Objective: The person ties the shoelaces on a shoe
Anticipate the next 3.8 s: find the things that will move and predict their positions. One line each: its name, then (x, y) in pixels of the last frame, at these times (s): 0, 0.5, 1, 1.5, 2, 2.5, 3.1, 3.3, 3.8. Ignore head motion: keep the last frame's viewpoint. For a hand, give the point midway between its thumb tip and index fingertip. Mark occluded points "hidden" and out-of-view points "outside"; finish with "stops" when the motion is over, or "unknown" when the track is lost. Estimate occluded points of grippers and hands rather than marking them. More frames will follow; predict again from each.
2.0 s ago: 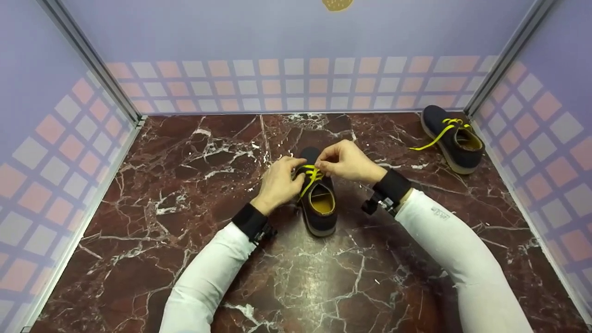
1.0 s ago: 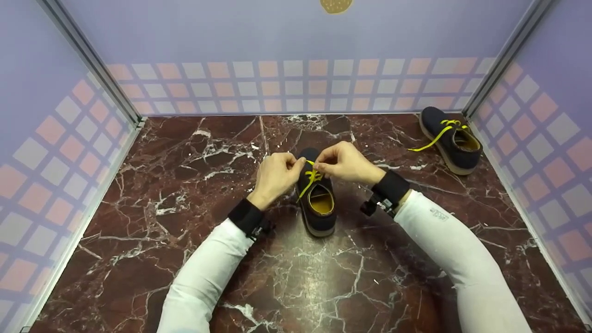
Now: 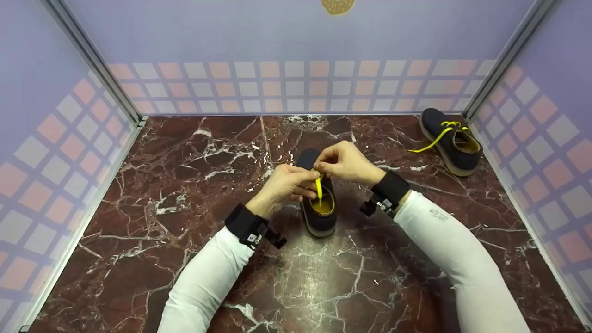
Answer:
right hand: (313, 165) (313, 164) (314, 164) (313, 165) (314, 174) (317, 177) (319, 171) (317, 170) (310, 169)

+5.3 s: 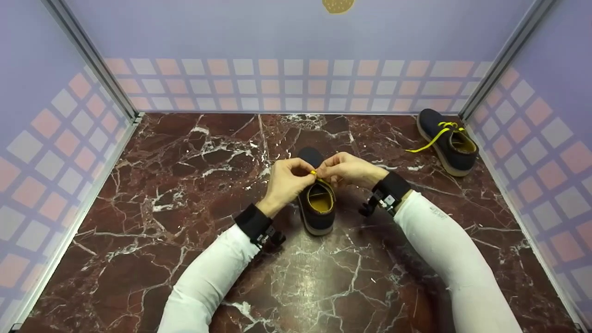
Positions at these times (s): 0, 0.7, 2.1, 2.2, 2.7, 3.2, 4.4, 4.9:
navy shoe with yellow laces: (316, 192) (317, 192) (316, 191) (315, 191) (315, 191) (315, 191) (313, 189) (307, 184)
left hand: (311, 170) (311, 171) (300, 171) (297, 173) (293, 177) (293, 167) (296, 164) (293, 160)
right hand: (316, 173) (315, 169) (324, 166) (327, 169) (333, 172) (326, 167) (321, 168) (314, 165)

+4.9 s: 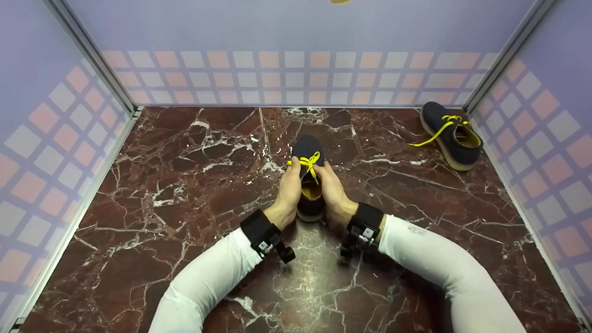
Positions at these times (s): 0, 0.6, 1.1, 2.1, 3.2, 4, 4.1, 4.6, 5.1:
navy shoe with yellow laces: (309, 179) (302, 172) (293, 165) (277, 152) (274, 147) (269, 147) stops
left hand: (294, 155) (292, 152) (286, 148) (264, 130) (261, 124) (290, 130) (296, 133) (312, 151) (316, 158)
right hand: (316, 159) (308, 155) (300, 147) (283, 134) (275, 126) (304, 114) (311, 113) (355, 113) (381, 109)

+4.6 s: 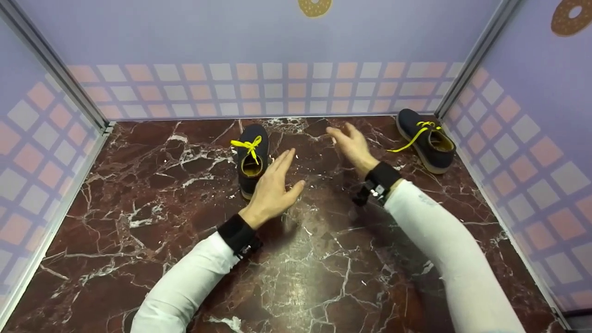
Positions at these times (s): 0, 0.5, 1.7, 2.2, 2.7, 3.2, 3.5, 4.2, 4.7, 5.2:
navy shoe with yellow laces: (426, 141) (426, 141) (424, 140) (424, 140) (423, 141) (423, 142) (420, 142) (411, 144) (403, 144) (397, 146)
left hand: (295, 162) (299, 168) (306, 171) (312, 171) (317, 172) (321, 171) stops
right hand: (335, 122) (360, 118) (422, 125) (428, 135) (429, 140) (424, 141) (421, 140) (409, 141) (399, 141) (392, 145)

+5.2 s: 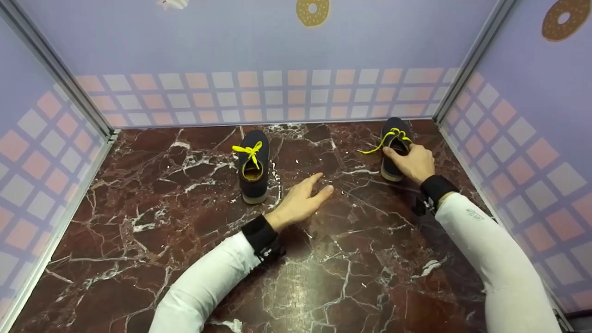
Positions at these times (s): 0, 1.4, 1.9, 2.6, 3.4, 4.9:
navy shoe with yellow laces: (395, 149) (345, 166) (334, 174) (319, 185) (318, 194) (316, 196)
left hand: (324, 176) (322, 176) (320, 176) (311, 177) (299, 181) (305, 159)
right hand: (390, 148) (344, 167) (335, 178) (321, 191) (328, 183) (331, 149)

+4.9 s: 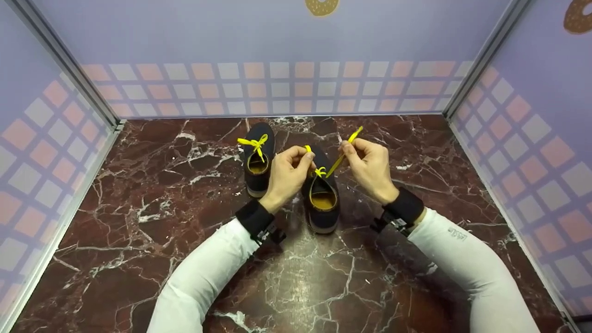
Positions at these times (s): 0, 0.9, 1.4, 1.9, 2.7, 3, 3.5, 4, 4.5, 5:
left hand: (311, 154) (328, 167) (318, 163) (316, 155) (318, 154) (318, 155) (315, 153) (312, 150) (302, 152) (289, 155)
right hand: (337, 144) (315, 142) (319, 149) (326, 161) (313, 159) (311, 160) (317, 144) (329, 129) (334, 133) (341, 140)

